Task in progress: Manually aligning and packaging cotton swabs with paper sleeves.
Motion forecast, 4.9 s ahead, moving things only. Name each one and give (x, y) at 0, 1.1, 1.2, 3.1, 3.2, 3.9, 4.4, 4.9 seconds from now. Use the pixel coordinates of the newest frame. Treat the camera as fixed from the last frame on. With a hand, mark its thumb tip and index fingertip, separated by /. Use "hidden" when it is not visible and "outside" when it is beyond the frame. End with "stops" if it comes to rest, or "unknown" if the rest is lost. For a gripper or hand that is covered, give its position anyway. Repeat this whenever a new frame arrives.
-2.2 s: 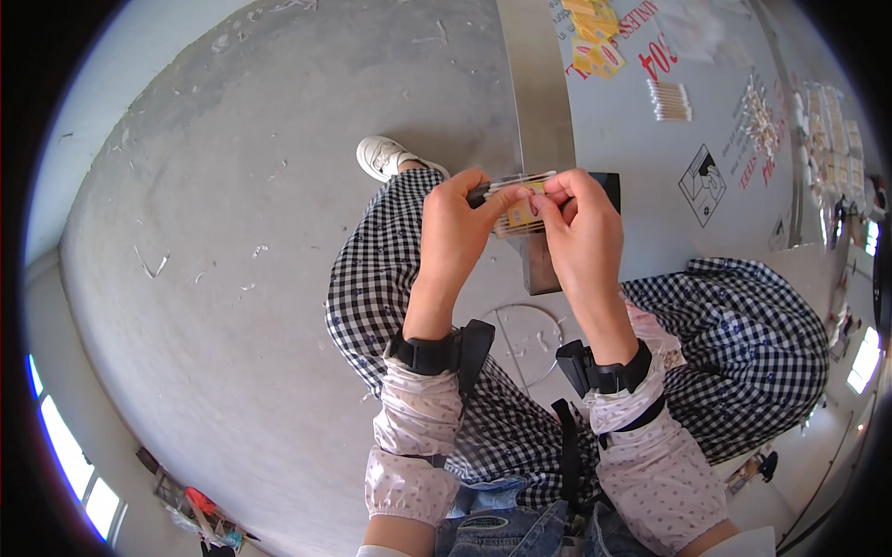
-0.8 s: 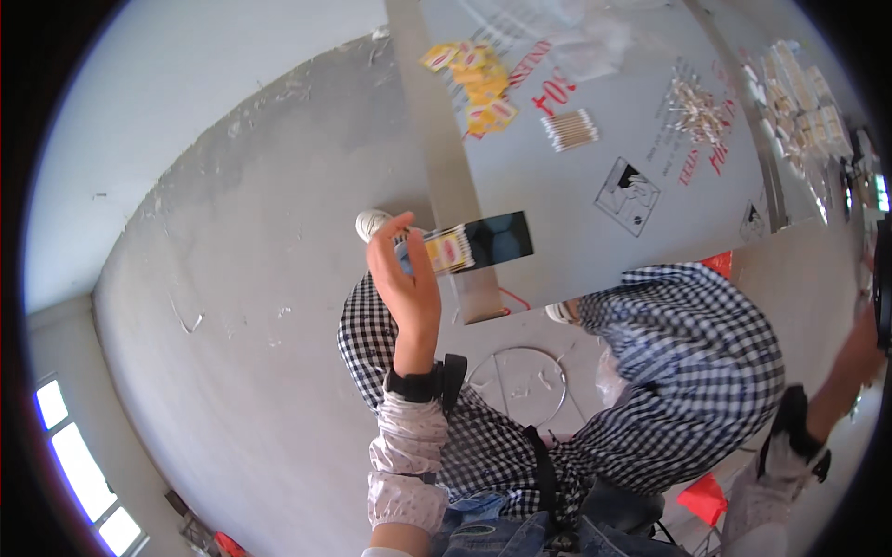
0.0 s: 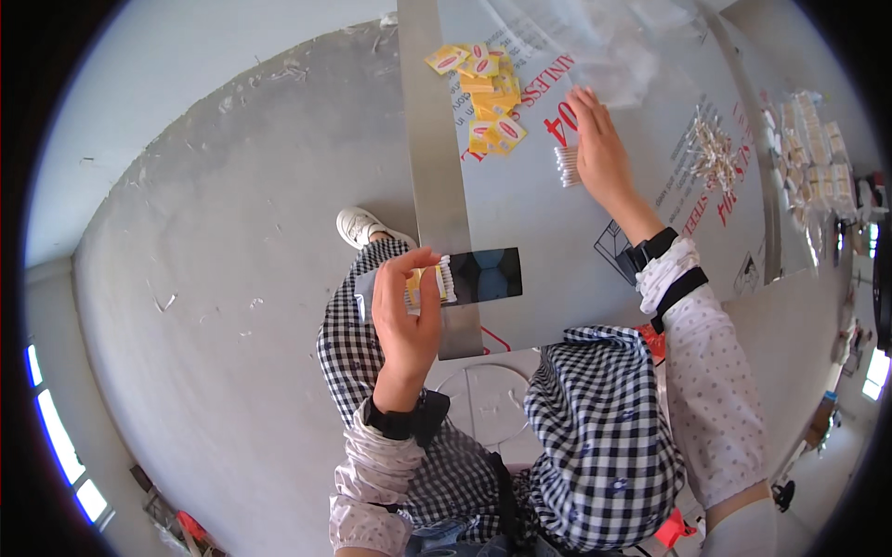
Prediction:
clear swab packet with yellow label: (418, 287) (434, 278) stops
aligned row of cotton swabs: (573, 166) (561, 237) (560, 237) (559, 246) (560, 238) (580, 225) stops
left hand: (428, 270)/(426, 254) (530, 297)/(553, 257) (531, 297)/(552, 257) (538, 290)/(541, 229) (537, 289)/(541, 229) (609, 277)/(569, 211) (597, 288)/(565, 207) (584, 250)/(515, 181)
right hand: (580, 127)/(569, 96) (572, 191)/(560, 159) (571, 190)/(560, 157) unknown

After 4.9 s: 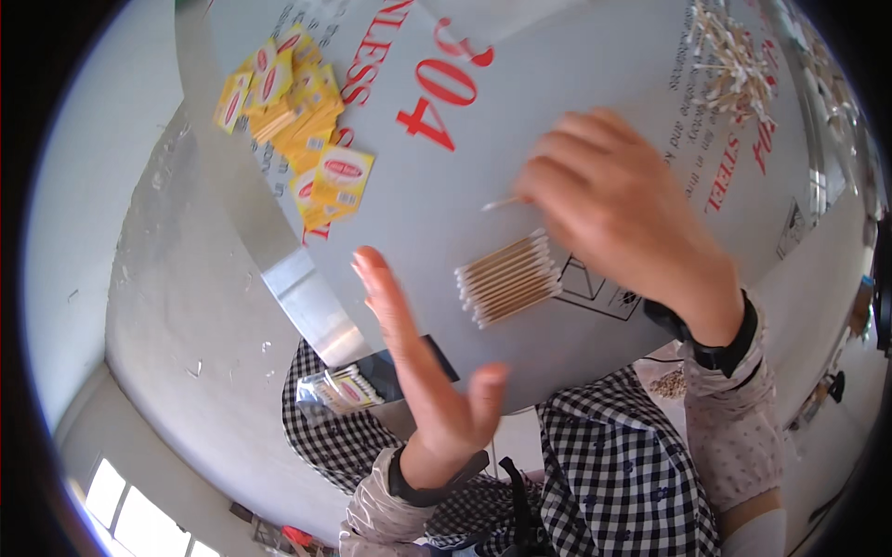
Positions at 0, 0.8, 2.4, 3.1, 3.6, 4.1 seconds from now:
aligned row of cotton swabs: (509, 278) (502, 281) (441, 405) (447, 362) hidden hidden
left hand: (504, 367)/(363, 264) (438, 369)/(398, 233) (325, 464)/(337, 431) (492, 357)/(433, 318) unknown
right hand: (559, 200)/(549, 194) (593, 244)/(533, 168) unknown

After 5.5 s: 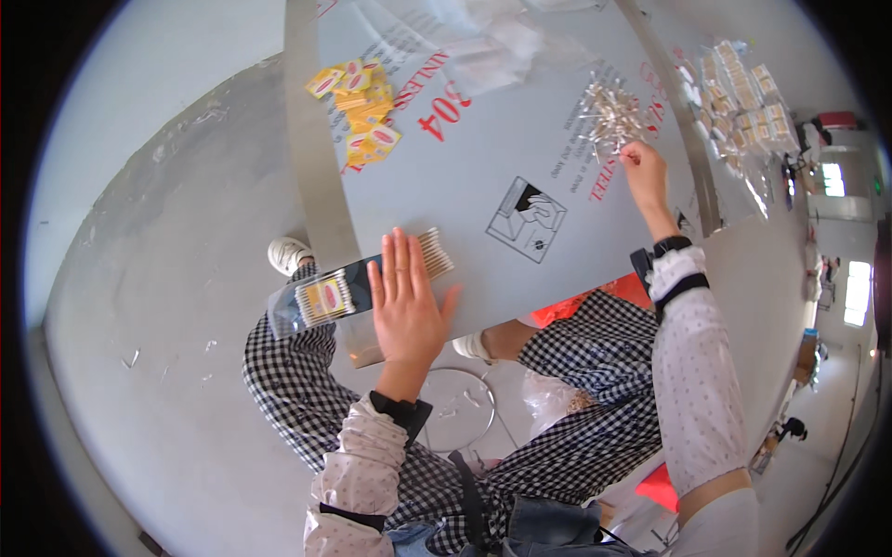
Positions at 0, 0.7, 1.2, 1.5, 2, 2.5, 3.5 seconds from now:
clear swab packet with yellow label: (323, 298) (323, 298) (323, 298) (323, 298) (323, 298) (323, 298) (365, 281)
aligned row of cotton swabs: (429, 255) (417, 257) (417, 257) (417, 257) (406, 265) (400, 269) (401, 270)
left hand: (451, 284)/(407, 236) (412, 280)/(357, 241) (417, 274)/(373, 236) (375, 272)/(341, 238) (363, 260)/(346, 225) (371, 278)/(352, 239) (342, 240)/(343, 270)
right hand: (622, 156)/(622, 151) (452, 211)/(441, 194) (556, 218)/(559, 208) (482, 159)/(475, 146) (415, 208)/(421, 173) (411, 215)/(408, 179) (419, 227)/(400, 186)

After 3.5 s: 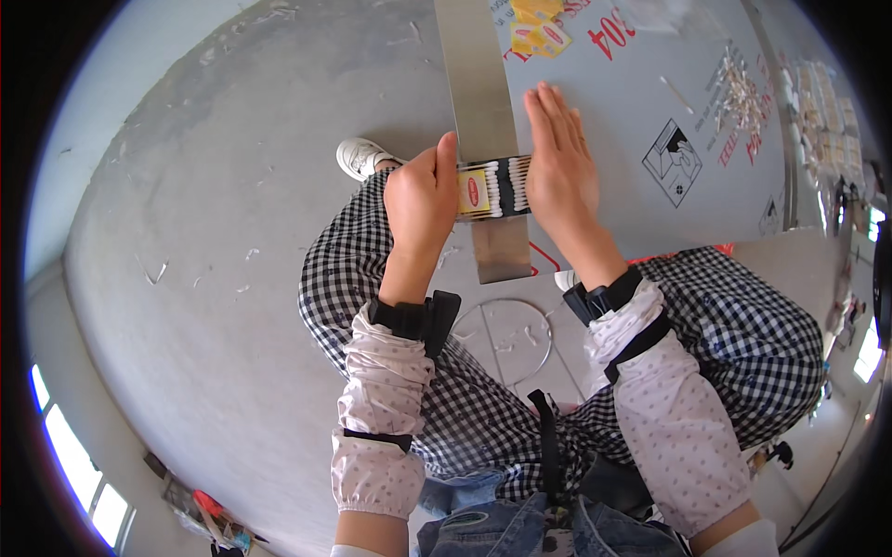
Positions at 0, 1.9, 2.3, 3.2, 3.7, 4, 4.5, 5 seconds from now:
clear swab packet with yellow label: (472, 191) (469, 182) (437, 202) stops
handful of loose cotton swabs: hidden hidden (736, 102) (630, 120) (600, 121) (604, 130) (604, 148) (598, 143)
left hand: (452, 139)/(443, 175) (435, 151)/(433, 134) (627, 171)/(652, 143) (583, 181)/(594, 173) (566, 159)/(576, 135) (583, 171)/(590, 113) (580, 207)/(574, 140) (575, 198)/(566, 136)

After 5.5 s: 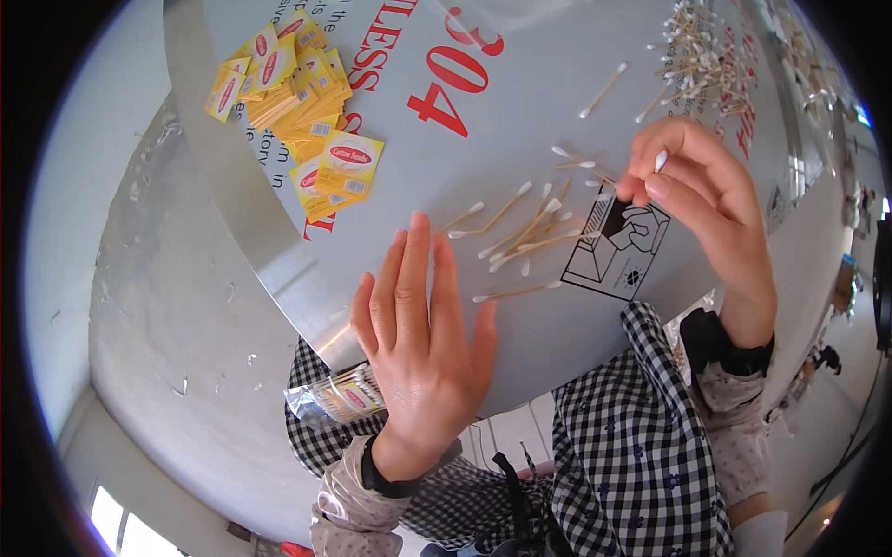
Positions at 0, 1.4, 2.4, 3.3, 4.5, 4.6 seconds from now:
handful of loose cotton swabs: (527, 231) (500, 239) (503, 232) (515, 229) stops
small bunch of cotton swabs: (655, 167) (623, 237) (601, 315) (642, 298) hidden hidden
left hand: (473, 306)/(443, 244) (453, 248)/(448, 237) (479, 273)/(473, 256) (611, 330)/(616, 327) (605, 261)/(615, 248) (658, 344)/(678, 330)
right hand: (642, 179)/(643, 168) (645, 242)/(621, 232) (606, 289)/(594, 310) (639, 302)/(619, 311) (692, 316)/(685, 303) (694, 314)/(688, 306)

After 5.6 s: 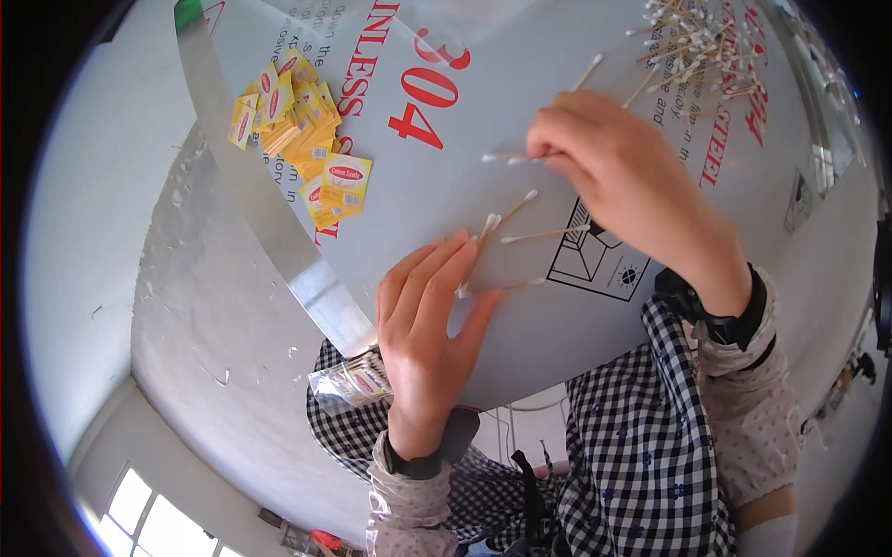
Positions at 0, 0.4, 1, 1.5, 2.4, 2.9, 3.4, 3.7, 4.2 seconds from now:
handful of loose cotton swabs: (488, 240) (492, 252) (544, 226) (540, 256) (559, 254) (569, 253) (560, 255) hidden hidden
pair of cotton swabs: hidden hidden hidden hidden (565, 72) (616, 158) (650, 201) (668, 211) hidden
left hand: (483, 293)/(470, 246) (466, 290)/(467, 279) (518, 272)/(511, 232) (593, 304)/(518, 231) unknown
right hand: (558, 166)/(554, 153) (558, 222)/(563, 215) (629, 195)/(629, 169) (612, 163)/(611, 157) (578, 67)/(575, 50) (597, 181)/(583, 188) (675, 158)/(606, 154) (674, 181)/(626, 167) (777, 300)/(776, 261)

